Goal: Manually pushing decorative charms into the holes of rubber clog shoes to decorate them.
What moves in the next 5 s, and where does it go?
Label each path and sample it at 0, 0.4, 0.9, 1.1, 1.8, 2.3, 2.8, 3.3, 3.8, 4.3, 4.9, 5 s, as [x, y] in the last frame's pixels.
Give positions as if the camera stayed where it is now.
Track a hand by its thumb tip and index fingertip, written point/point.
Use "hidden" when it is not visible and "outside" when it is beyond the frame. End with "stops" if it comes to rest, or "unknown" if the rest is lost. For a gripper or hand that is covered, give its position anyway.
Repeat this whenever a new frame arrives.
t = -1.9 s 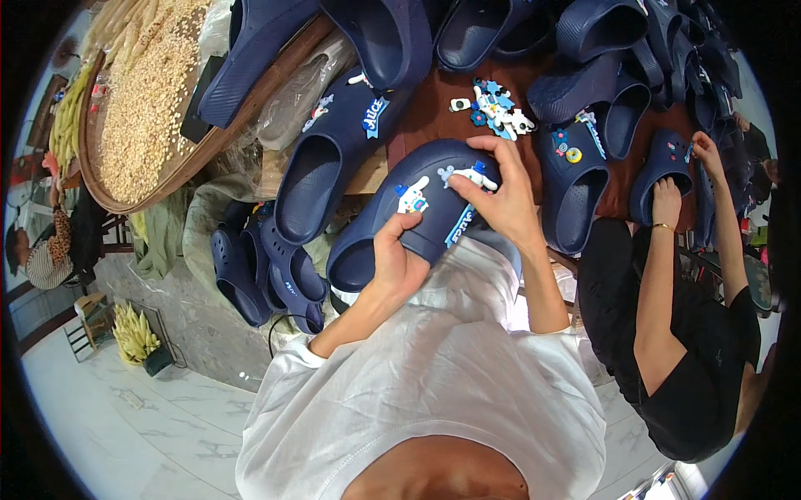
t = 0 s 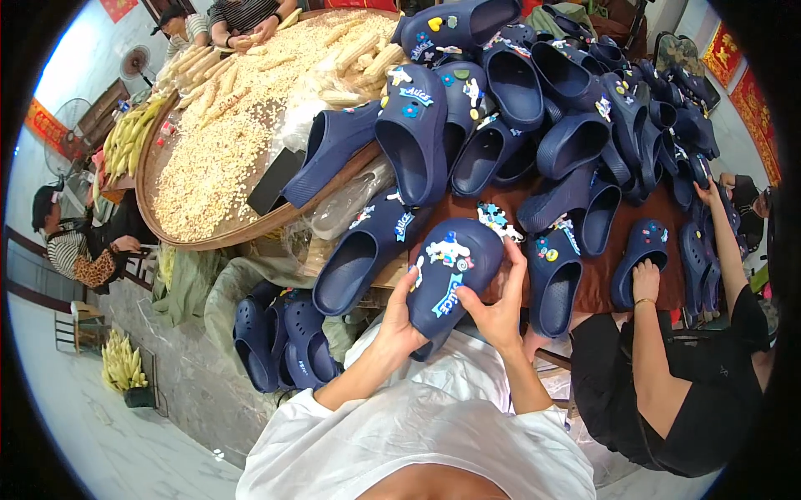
navy clog with several charms: [448, 280] [454, 231] [447, 163] [444, 95] [433, 51] hidden hidden hidden hidden hidden hidden hidden
navy clog with open holes: [308, 341] [308, 341] [308, 341] [308, 341] [308, 341] [308, 341] [308, 341] [303, 333] [253, 329] [435, 299] [432, 271] [431, 274]
left hand: [413, 265]/[442, 265] [420, 218]/[450, 212] [471, 180]/[462, 155] [456, 86]/[452, 85] [417, 28]/[413, 23] [282, 122]/[287, 92] [292, 379]/[286, 371] [299, 329]/[310, 334] [218, 354]/[226, 343] [390, 315]/[404, 308] [416, 306]/[423, 292] [420, 305]/[425, 287]
right hand: [459, 289]/[502, 241] [427, 319]/[451, 267] [423, 261]/[433, 223] [435, 277]/[437, 254] [471, 309]/[472, 300] [476, 287]/[474, 281] [469, 274]/[466, 267] [466, 285]/[463, 278] [492, 271]/[492, 260] [494, 247]/[492, 237] [500, 230]/[499, 217] [497, 228]/[499, 212]

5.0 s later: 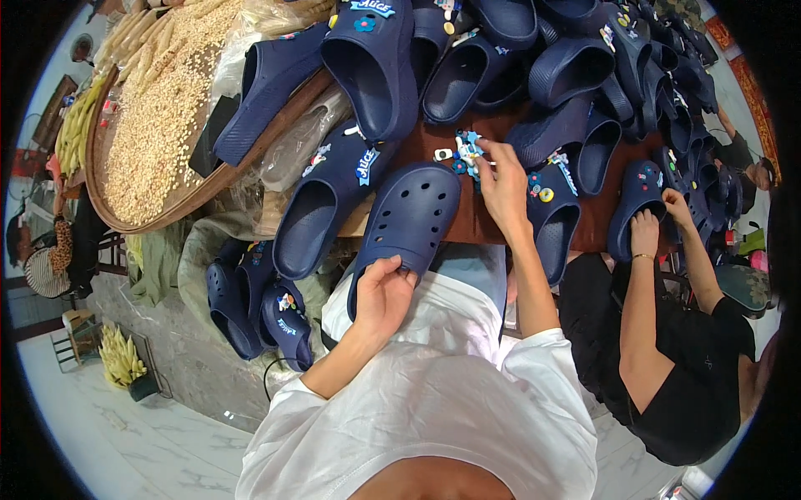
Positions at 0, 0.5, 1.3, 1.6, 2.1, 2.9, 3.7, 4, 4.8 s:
navy clog with open holes: [407, 231] [423, 223] [415, 230] [434, 237] [447, 243] [433, 229] [412, 220] [411, 220] hidden
left hand: [396, 258]/[400, 235] [397, 246]/[398, 228] [402, 242]/[404, 222] [391, 237]/[396, 226] [390, 233]/[397, 223] [396, 237]/[404, 223] [400, 221]/[403, 206] [405, 191]/[419, 179] unknown
right hand: [482, 160]/[485, 142] [672, 316]/[699, 188] [530, 105]/[511, 101] [518, 105]/[508, 99] [504, 116]/[501, 105] [480, 179]/[477, 171] [447, 219]/[448, 200] [453, 221]/[452, 202] [479, 164]/[475, 136]

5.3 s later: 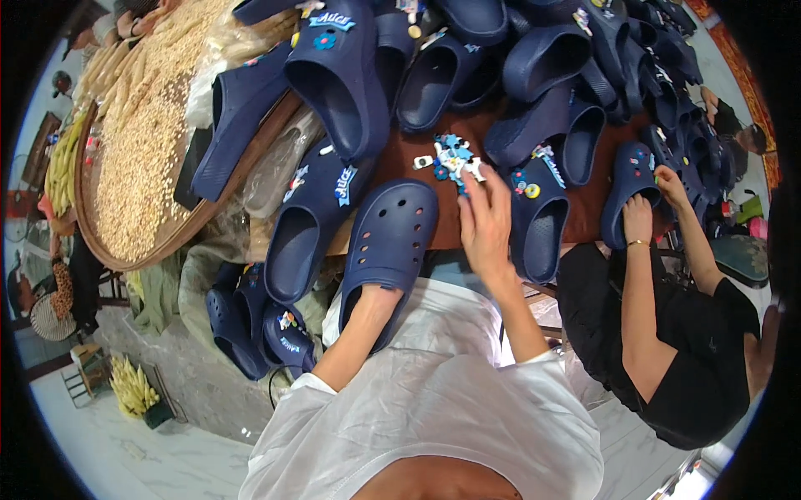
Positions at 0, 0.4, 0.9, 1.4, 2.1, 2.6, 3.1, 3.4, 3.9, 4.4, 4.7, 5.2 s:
navy clog with open holes: hidden hidden hidden hidden [384, 241] [381, 253] [381, 251] [380, 251] [383, 255] [385, 258] stops
white puppy charm with blue hat: hidden hidden hidden hidden hidden [470, 167] [432, 204] [423, 215] [419, 212] [424, 214] [431, 218] [451, 223]
right hand: [465, 200]/[467, 171] [461, 285]/[488, 256] [510, 262]/[504, 255] [479, 266]/[474, 256] [475, 204]/[477, 187] [476, 176]/[477, 162] [443, 202]/[442, 178] [432, 210]/[438, 196] [431, 211]/[442, 208] [428, 216]/[440, 202] [435, 220]/[440, 199] [451, 226]/[460, 207]

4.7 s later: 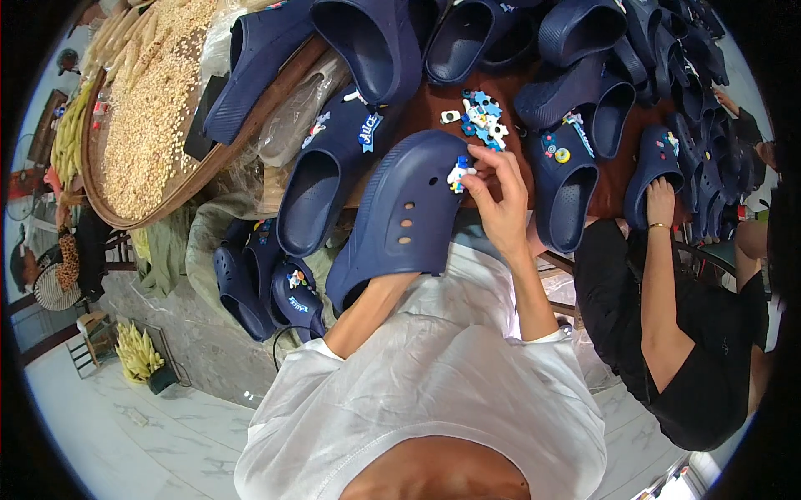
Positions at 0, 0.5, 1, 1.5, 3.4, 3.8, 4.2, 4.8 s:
navy clog with open holes: [400, 219] [406, 222] [398, 233] [391, 235] [401, 215] [401, 212] [401, 209] [407, 202]
white puppy charm with blue hat: [459, 174] [480, 181] [472, 194] [456, 189] [419, 160] [418, 156] [431, 151] [433, 143]
left hand: [415, 213]/[412, 188] [417, 211]/[414, 186] [409, 217]/[408, 192] [407, 216]/[407, 192] [378, 191]/[398, 173] [377, 192]/[396, 173] [377, 187]/[395, 169] [387, 182]/[405, 165]
right hand: [464, 177]/[470, 156] [480, 184]/[490, 165] [474, 197]/[486, 182] [458, 189]/[471, 177] [476, 158]/[475, 141] [485, 147]/[494, 132] [489, 140]/[494, 132] [461, 169]/[456, 167]

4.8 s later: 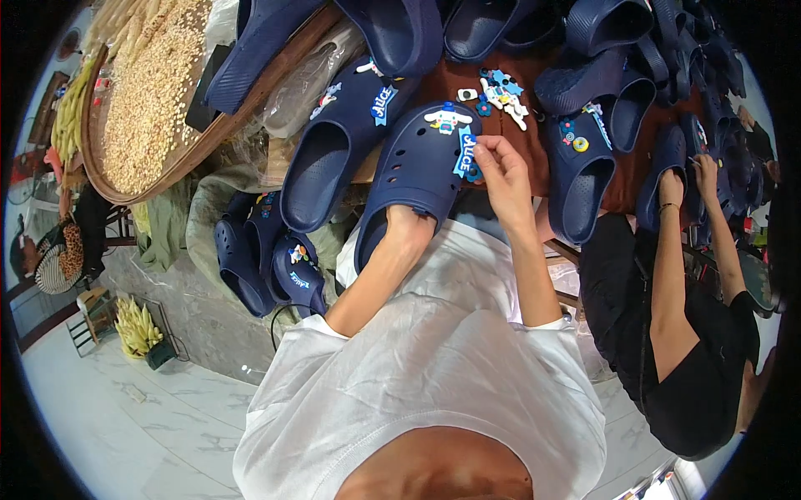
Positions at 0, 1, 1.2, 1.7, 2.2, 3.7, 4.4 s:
blue Alice banner charm: [466, 152] [475, 167] [469, 179] [469, 183] [464, 180] [449, 184] [455, 189]
small white cup charm: [467, 94] [467, 94] [467, 94] [467, 94] [467, 94] hidden [465, 151]
left hand: [397, 157]/[417, 140] [400, 163]/[426, 149] [396, 168]/[425, 156] [414, 174]/[433, 162] [404, 175]/[429, 163] [422, 173]/[429, 154] [401, 170]/[420, 153]
right hand: [476, 147]/[471, 145] [480, 167]/[477, 167] [475, 178]/[471, 176] [472, 183]/[473, 187] [466, 179]/[472, 180] [472, 97]/[476, 90] [476, 151]/[474, 144]

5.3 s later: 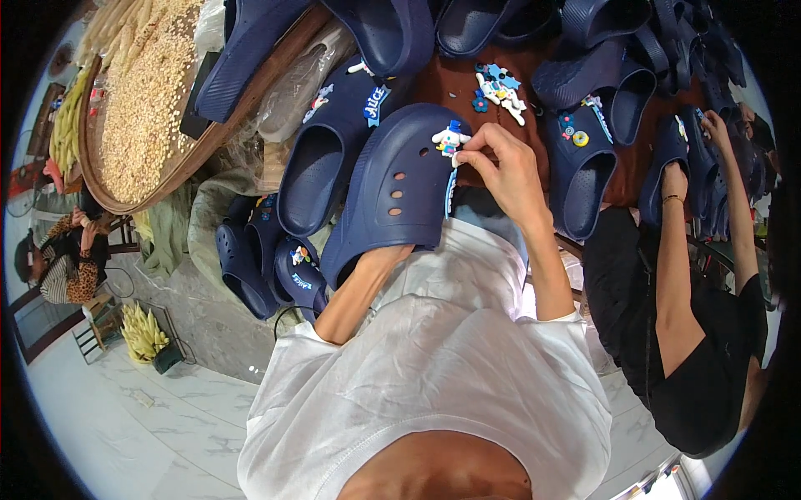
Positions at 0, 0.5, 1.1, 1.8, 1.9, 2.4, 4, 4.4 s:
navy clog with open holes: [398, 191] [408, 189] [408, 188] [409, 184] [412, 180] hidden [398, 204] [401, 195]
white puppy charm with blue hat: [451, 139] [442, 131] [431, 132] [438, 126] [443, 123] hidden [479, 166] [467, 149]
blue Alice banner charm: [451, 191] [447, 190] [439, 189] [447, 180] [451, 180] hidden [459, 224] [453, 209]
small white cup charm: [457, 159] [458, 151] [450, 152] [455, 144] [460, 145] hidden [482, 194] [476, 181]
small pink charm: hidden hidden hidden hidden hidden [469, 79] [452, 165] [441, 150]
left hand: [385, 180]/[405, 162] [391, 169]/[411, 154] [389, 171]/[409, 155] [398, 160]/[412, 147] [397, 173]/[410, 160] unknown
right hand: [465, 155]/[474, 150] [460, 154]/[476, 130] [468, 145]/[478, 120] [493, 96]/[491, 84] [482, 73]/[485, 64] [470, 84]/[477, 74] [454, 173]/[448, 127] [443, 156]/[443, 118]

